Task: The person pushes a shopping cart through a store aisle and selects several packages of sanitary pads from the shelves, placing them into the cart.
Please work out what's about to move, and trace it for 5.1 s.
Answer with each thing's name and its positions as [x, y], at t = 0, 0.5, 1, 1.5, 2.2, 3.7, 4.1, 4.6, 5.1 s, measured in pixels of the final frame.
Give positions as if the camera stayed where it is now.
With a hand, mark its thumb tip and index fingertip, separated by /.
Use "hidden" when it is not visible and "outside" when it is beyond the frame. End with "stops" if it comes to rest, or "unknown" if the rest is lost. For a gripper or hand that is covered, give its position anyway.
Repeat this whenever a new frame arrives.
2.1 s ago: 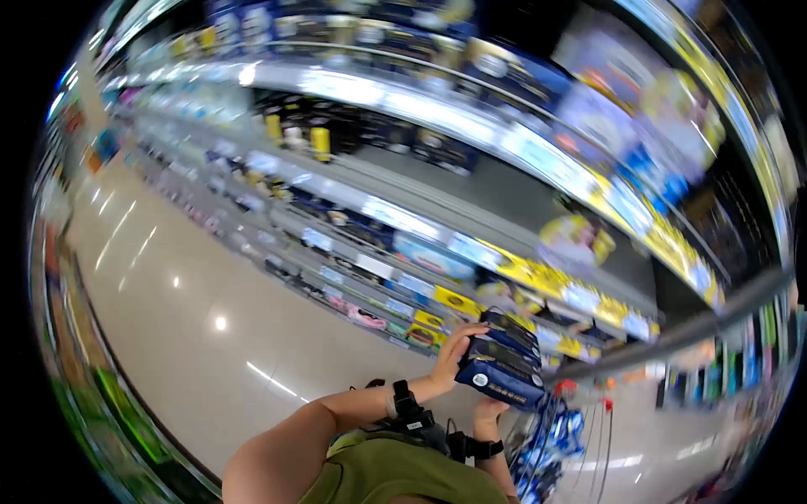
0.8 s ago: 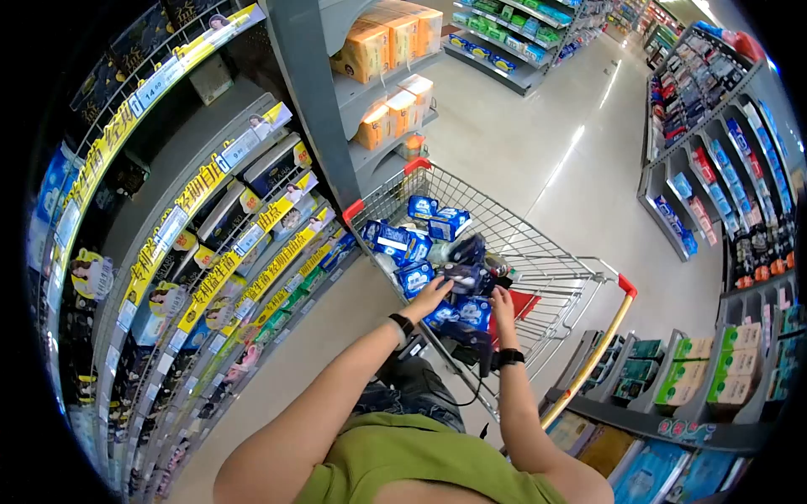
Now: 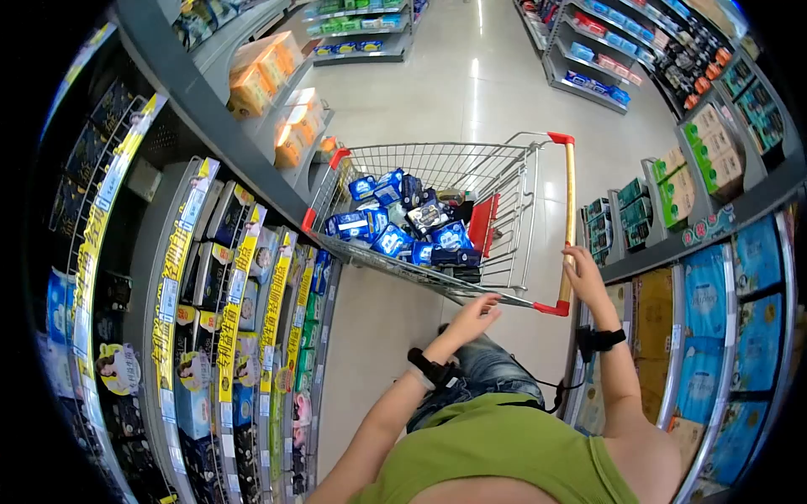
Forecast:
metal shopping cart with red trim: [441, 224] [489, 225] [489, 237] [513, 322] [521, 440] outside outside outside outside
left hand: [498, 308]/[497, 295] [572, 288]/[557, 265] [564, 283]/[561, 276] [540, 386]/[535, 374] [572, 470]/[566, 467] outside outside outside outside
right hand: [566, 261]/[566, 249] [586, 202]/[572, 186] [562, 200]/[559, 198] [574, 303]/[574, 296] [604, 407]/[600, 397] outside outside outside outside

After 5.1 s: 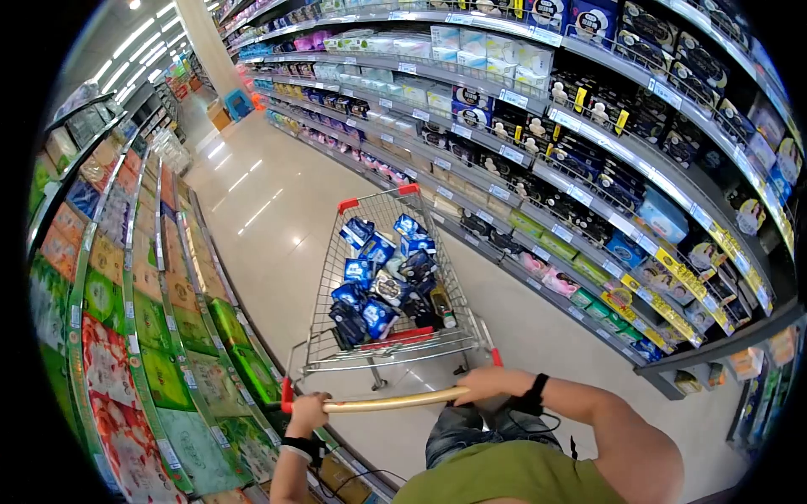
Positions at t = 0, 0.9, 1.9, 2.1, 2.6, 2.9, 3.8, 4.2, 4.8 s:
metal shopping cart with red trim: [388, 296] [446, 264] [458, 261] [451, 260] [414, 258] [399, 258] [448, 230] stops
left hand: [324, 408]/[329, 397] [420, 374]/[421, 367] [432, 368]/[433, 362] [416, 371]/[415, 367] [303, 336]/[301, 331] [274, 302]/[275, 296] [525, 319]/[524, 300] [555, 325]/[544, 309] [494, 398]/[490, 392]
right hand: [456, 401]/[462, 390] [547, 335]/[556, 323] [560, 322]/[565, 312] [542, 340]/[550, 330] [411, 387]/[418, 379] [340, 376]/[351, 372] [662, 265]/[655, 265] [700, 253]/[695, 251] [702, 191]/[697, 185]

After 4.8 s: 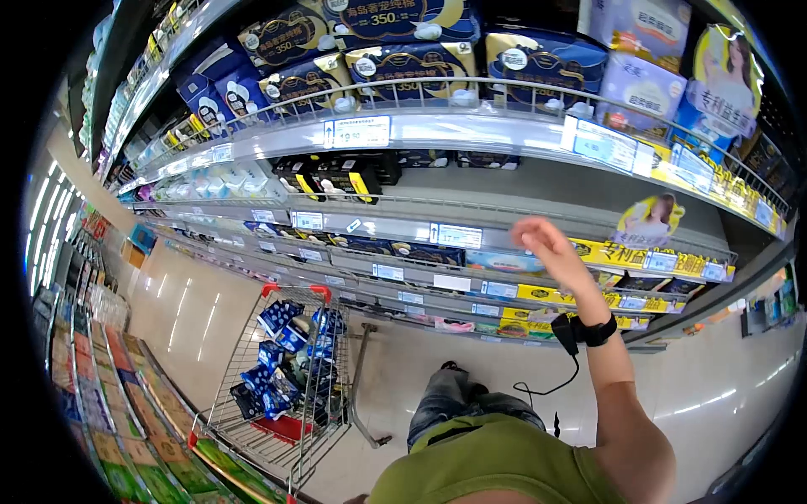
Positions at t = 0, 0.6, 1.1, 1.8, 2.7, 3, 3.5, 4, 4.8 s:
navy sanitary pad packs with gold lettering: [487, 160] hidden hidden [480, 171] [395, 333] [352, 343] [265, 359] [279, 351] [279, 351]
left hand: outside/[365, 496] [441, 191]/[436, 160] [469, 140]/[459, 131] [468, 166]/[449, 141] [386, 348]/[347, 331] [348, 367]/[316, 357] [264, 368]/[257, 371] [293, 367]/[297, 366] [376, 194]/[378, 161]
right hand: [525, 235]/[516, 224] [504, 153]/[514, 140] [507, 153]/[512, 142] [494, 167]/[510, 144] [406, 335]/[410, 307] [370, 347]/[364, 328] [283, 353]/[282, 341] [351, 310]/[356, 307] [447, 153]/[468, 137]

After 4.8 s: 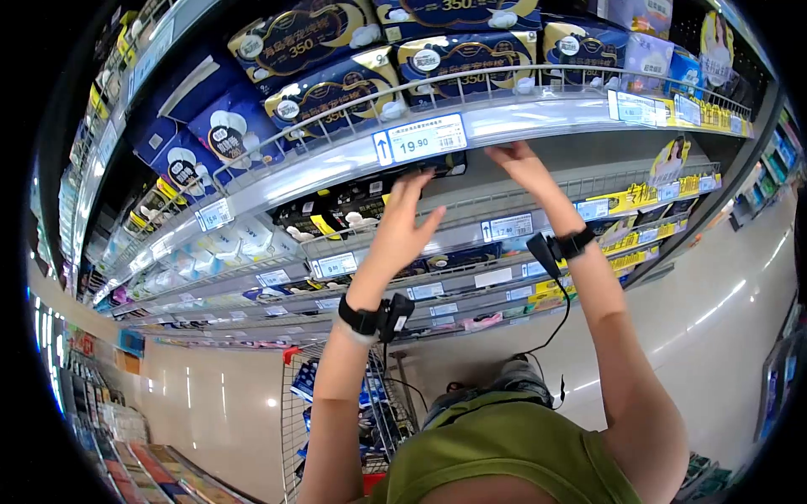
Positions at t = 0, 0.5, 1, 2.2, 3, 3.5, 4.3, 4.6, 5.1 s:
navy and gold sanitary pad packs: [439, 165] [431, 169] [438, 171] [490, 170] [396, 300] [344, 411] [352, 419] stops
left hand: [441, 207]/[431, 170] [391, 125]/[379, 118] [401, 146]/[394, 128] [449, 164]/[439, 154] [375, 341]/[366, 331] [354, 431]/[354, 431] [352, 432]/[351, 429] [347, 379]/[346, 373] [465, 250]/[463, 223]
right hand: [486, 147]/[493, 127] [440, 151]/[443, 125] [453, 144]/[455, 127] [506, 184]/[525, 143] [417, 320]/[406, 284] [350, 407]/[322, 387] [399, 330]/[398, 327] [433, 271]/[427, 268] [548, 190]/[538, 186]

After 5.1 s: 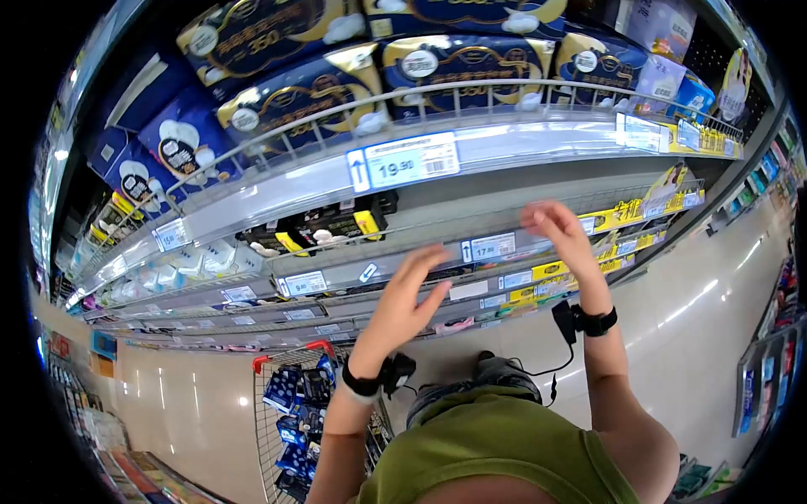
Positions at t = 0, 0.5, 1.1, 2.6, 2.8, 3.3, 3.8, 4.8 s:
bundle of dark blue sanitary pad packs: hidden hidden hidden [517, 167] [505, 195] [387, 373] [307, 443] [329, 439]
left hand: [449, 282]/[446, 251] [452, 137]/[440, 122] [453, 140]/[439, 126] [484, 164]/[462, 148] [488, 207]/[450, 170] [410, 378]/[367, 370] [332, 443]/[321, 446] [323, 451]/[326, 451]
right hand: [538, 213]/[527, 207] [519, 130]/[523, 122] [514, 134]/[518, 125] [519, 164]/[528, 134] [522, 196]/[546, 154] [420, 349]/[406, 321] [318, 425]/[298, 411] [329, 420]/[327, 410]

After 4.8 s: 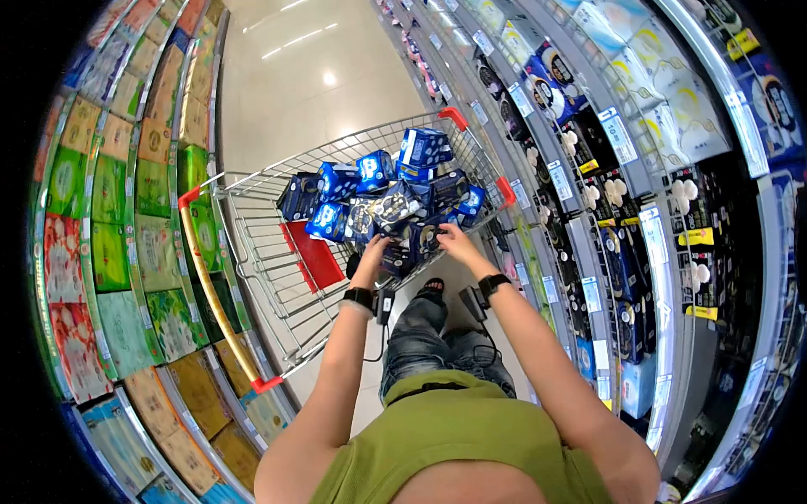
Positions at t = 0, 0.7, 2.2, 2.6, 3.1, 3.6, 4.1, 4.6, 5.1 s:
bundle of dark blue sanitary pad packs: [411, 242] [456, 253] stops
left hand: [388, 235]/[379, 230] [591, 315]/[596, 306] [706, 358]/[724, 327] [707, 357]/[723, 330] [706, 359]/[721, 334] [708, 353]/[718, 334] [708, 354]/[719, 335] [707, 355]/[720, 336] [714, 352]/[727, 333]
right hand: [435, 234]/[440, 224] [621, 356]/[618, 345] [744, 286]/[765, 278] [756, 296]/[762, 287] [743, 303]/[769, 288] [758, 317]/[767, 314] [738, 316]/[745, 312] [736, 317]/[740, 312] [729, 349]/[727, 346]

